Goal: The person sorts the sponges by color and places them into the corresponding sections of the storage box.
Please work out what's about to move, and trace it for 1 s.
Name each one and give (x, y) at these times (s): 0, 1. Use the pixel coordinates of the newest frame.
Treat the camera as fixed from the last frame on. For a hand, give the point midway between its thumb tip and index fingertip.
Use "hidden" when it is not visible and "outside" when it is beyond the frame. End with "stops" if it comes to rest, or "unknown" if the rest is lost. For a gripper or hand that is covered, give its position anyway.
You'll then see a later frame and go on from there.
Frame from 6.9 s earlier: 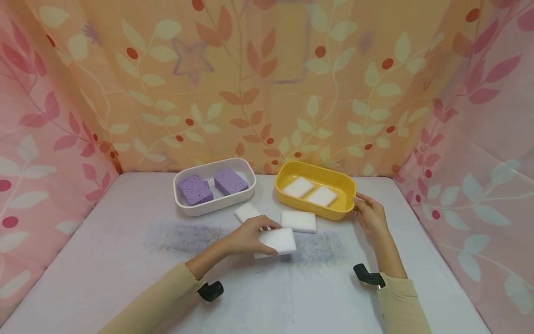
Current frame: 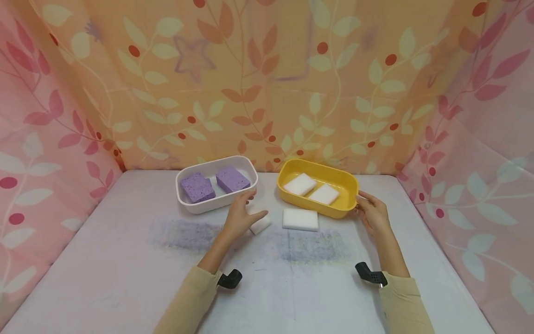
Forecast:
left hand: (260, 202) (254, 214)

